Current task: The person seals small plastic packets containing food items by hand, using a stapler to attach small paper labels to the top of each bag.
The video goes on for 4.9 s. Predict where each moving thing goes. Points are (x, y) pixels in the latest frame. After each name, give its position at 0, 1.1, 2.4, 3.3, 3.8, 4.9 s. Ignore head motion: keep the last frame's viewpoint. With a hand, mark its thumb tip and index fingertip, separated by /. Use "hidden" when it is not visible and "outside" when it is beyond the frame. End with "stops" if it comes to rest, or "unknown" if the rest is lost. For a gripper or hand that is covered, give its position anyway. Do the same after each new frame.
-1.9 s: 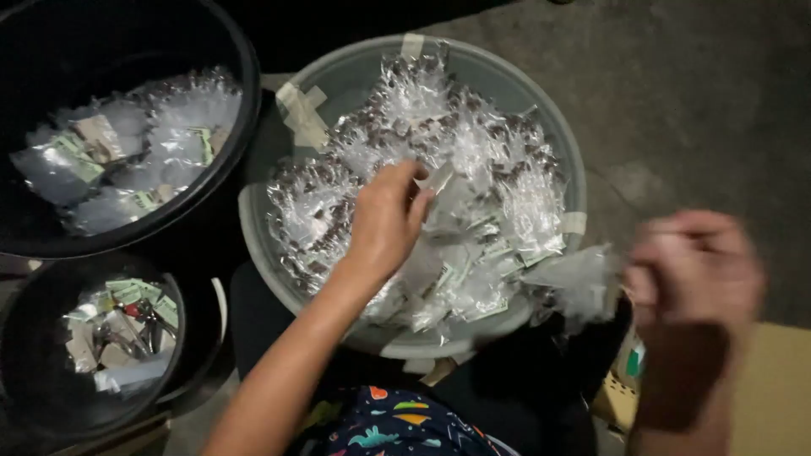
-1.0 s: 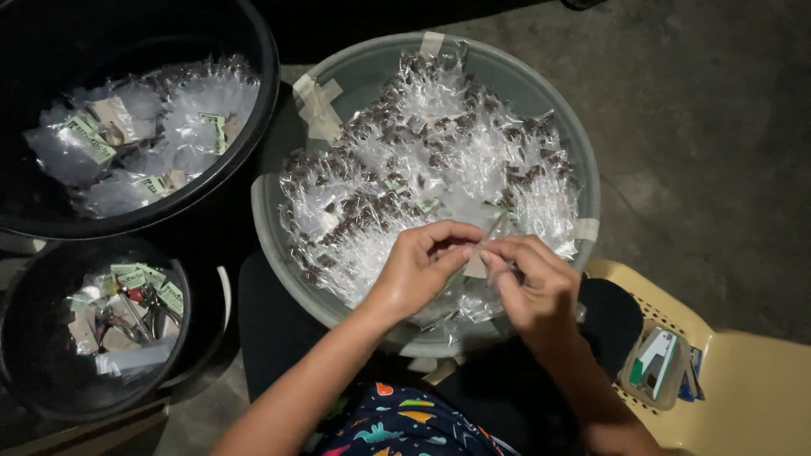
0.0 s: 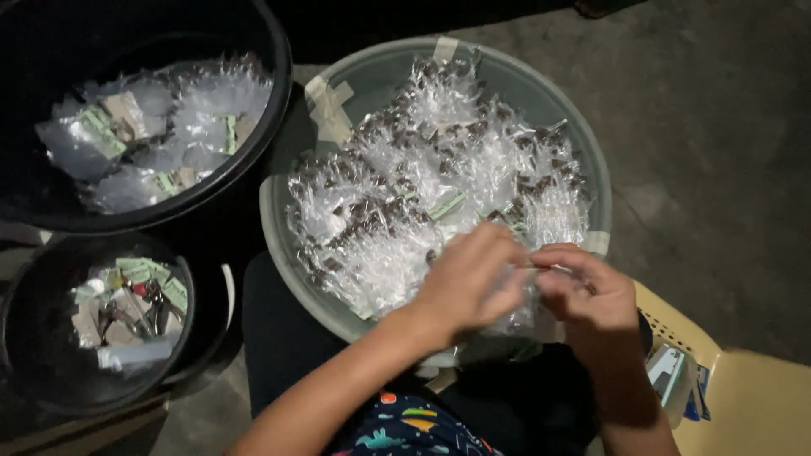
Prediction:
strung bunch of labelled clear packets: (507, 310) (479, 294) (477, 317) (545, 317) (512, 288) (502, 290)
small packet bundle with card label: hidden hidden hidden (484, 239) (451, 214) (507, 271)
left hand: (523, 278)/(525, 264) (482, 253)/(491, 251) (482, 280)/(487, 281) (487, 237)/(486, 252) (441, 201)/(446, 207) (491, 266)/(500, 261)
right hand: (535, 280)/(535, 260) (487, 250)/(491, 241) (494, 285)/(490, 269) (647, 349)/(659, 318) (549, 278)/(546, 271) (528, 299)/(532, 281)

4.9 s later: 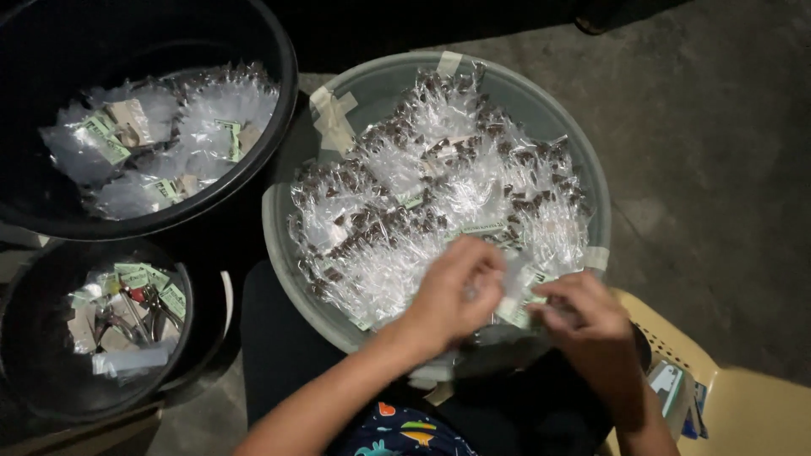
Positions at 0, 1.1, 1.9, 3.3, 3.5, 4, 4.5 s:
strung bunch of labelled clear packets: (504, 304) (508, 289) (475, 311) (499, 318) (511, 319) (508, 309) (487, 301)
small packet bundle with card label: hidden (402, 194) (469, 270) (503, 310) hidden hidden hidden
small packet bundle with card label: hidden (481, 212) (481, 212) (481, 212) (481, 212) (477, 205) (461, 218)
left hand: (493, 281)/(503, 276) (401, 193)/(403, 194) (467, 268)/(471, 260) (474, 312)/(480, 314) (511, 304)/(516, 295) (466, 231)/(476, 235) (447, 229)/(464, 226)
right hand: (530, 313)/(534, 296) (569, 261)/(558, 263) (494, 265)/(490, 258) (509, 320)/(507, 323) (532, 318)/(528, 299) (598, 307)/(587, 310) (531, 282)/(531, 279)

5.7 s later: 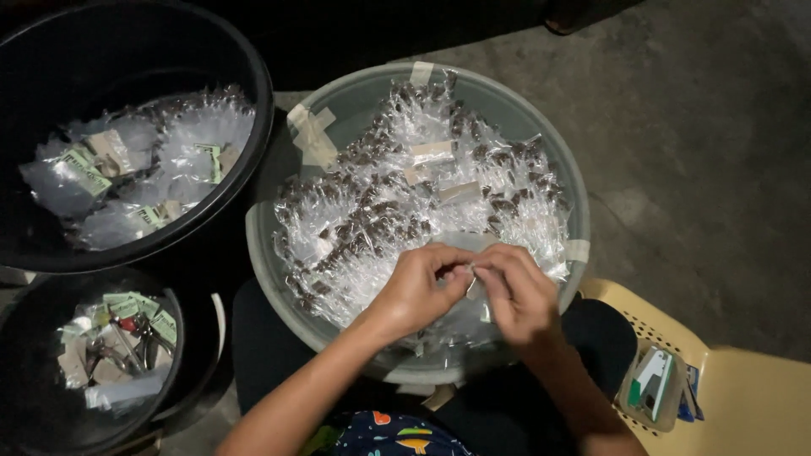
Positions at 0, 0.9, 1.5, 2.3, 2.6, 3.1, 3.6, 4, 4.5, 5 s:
strung bunch of labelled clear packets: (459, 314) (474, 314) (490, 280) (454, 294) (456, 305) (462, 305) (480, 288) (481, 286) (477, 260) (468, 261)
small packet bundle with card label: (456, 190) (456, 190) (462, 180) (457, 240) (461, 250) (468, 270) (492, 267) hidden hidden hidden
small packet bundle with card label: (428, 142) (428, 142) (428, 142) (428, 142) (428, 142) (428, 142) (428, 142) (428, 142) (425, 128) (410, 149)
left hand: (471, 277)/(480, 262) (463, 283)/(464, 286) (459, 193)/(475, 190) (448, 242)/(458, 219) (455, 249)/(467, 228) (464, 259)/(470, 247) (486, 239)/(485, 248) (475, 242)/(478, 248) (430, 150)/(436, 141) (404, 158)/(400, 158)
right hand: (477, 265)/(474, 265) (487, 301)/(495, 289) (559, 279)/(557, 290) (478, 237)/(477, 235) (474, 243)/(476, 242) (470, 256)/(463, 242) (517, 255)/(515, 234) (496, 265)/(501, 256) (550, 252)/(551, 259) (520, 241)/(519, 248)

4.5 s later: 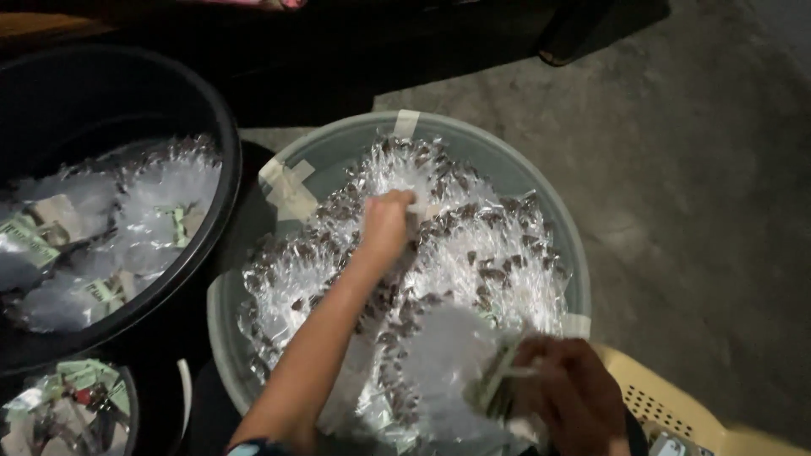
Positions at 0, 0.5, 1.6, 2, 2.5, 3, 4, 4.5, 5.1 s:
strung bunch of labelled clear packets: (459, 367) (449, 365) (432, 429) (465, 407) (460, 359) (436, 376) (438, 414) (463, 387) (455, 355)
small packet bundle with card label: (403, 196) (386, 223) (438, 387) hidden hidden hidden hidden hidden hidden
small packet bundle with card label: hidden hidden (409, 229) (409, 229) (410, 206) (391, 274) (445, 389) hidden hidden
small packet bundle with card label: hidden hidden hidden hidden hidden hidden (401, 230) (401, 230) (394, 213)
left hand: (411, 216)/(417, 206) (381, 228)/(377, 228) (436, 359)/(436, 371) (523, 379)/(527, 366) (410, 225)/(416, 221) (372, 267)/(389, 274) (425, 350)/(435, 353) (475, 307)/(472, 321) (385, 230)/(388, 225)
right hand: (542, 362)/(544, 373) (508, 345)/(507, 352) (454, 384)/(452, 367) (518, 363)/(518, 350) (535, 384)/(532, 382) (474, 355)/(473, 349) (468, 375)/(467, 357) (533, 365)/(532, 350) (519, 346)/(515, 344)

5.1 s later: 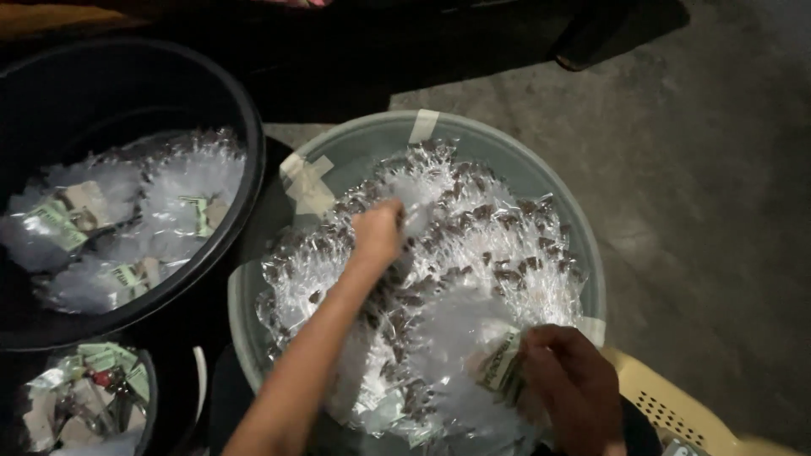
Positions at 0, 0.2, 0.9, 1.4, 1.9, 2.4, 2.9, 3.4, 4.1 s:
strung bunch of labelled clear packets: (466, 355) (454, 358) (419, 410) outside (398, 416) (376, 398) (379, 404) (394, 397) (369, 404)
small packet bundle with card label: (408, 213) (407, 248) (403, 354) hidden hidden hidden hidden hidden hidden
left hand: (398, 229)/(401, 224) (386, 250)/(397, 247) (417, 338)/(420, 330) (350, 368)/(356, 353) (360, 362)/(368, 363) (359, 346)/(367, 347) (377, 336)/(387, 344) (375, 365)/(382, 344) (356, 350)/(351, 320)
right hand: (531, 348)/(526, 346) (486, 338)/(482, 330) (410, 353)/(398, 340) (374, 359)/(369, 334) (305, 366)/(293, 363) (362, 357)/(366, 336) (398, 344)/(390, 345) (400, 328)/(413, 310) (366, 366)/(362, 361)

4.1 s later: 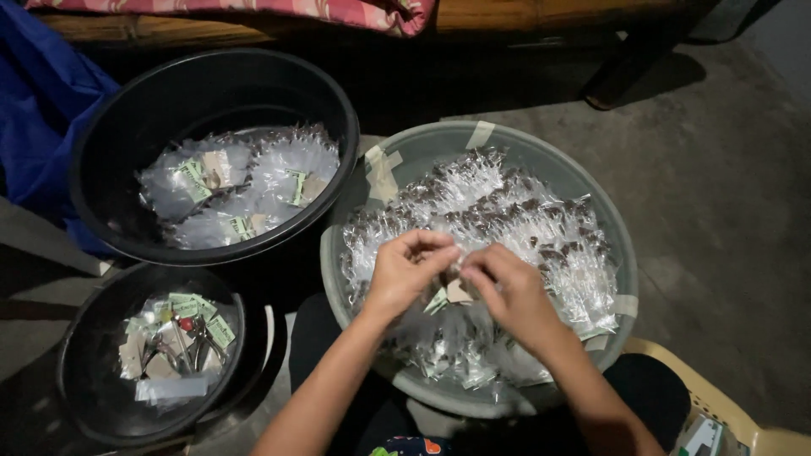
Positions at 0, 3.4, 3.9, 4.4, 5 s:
strung bunch of labelled clear packets: (456, 310) (239, 125) stops
thin clear plastic strip: hidden hidden (162, 381) (112, 359) (538, 332)
left hand: (458, 256)/(451, 240) (143, 348)/(149, 340) (185, 376)/(190, 379) (86, 327)/(92, 322) (531, 340)/(513, 349)

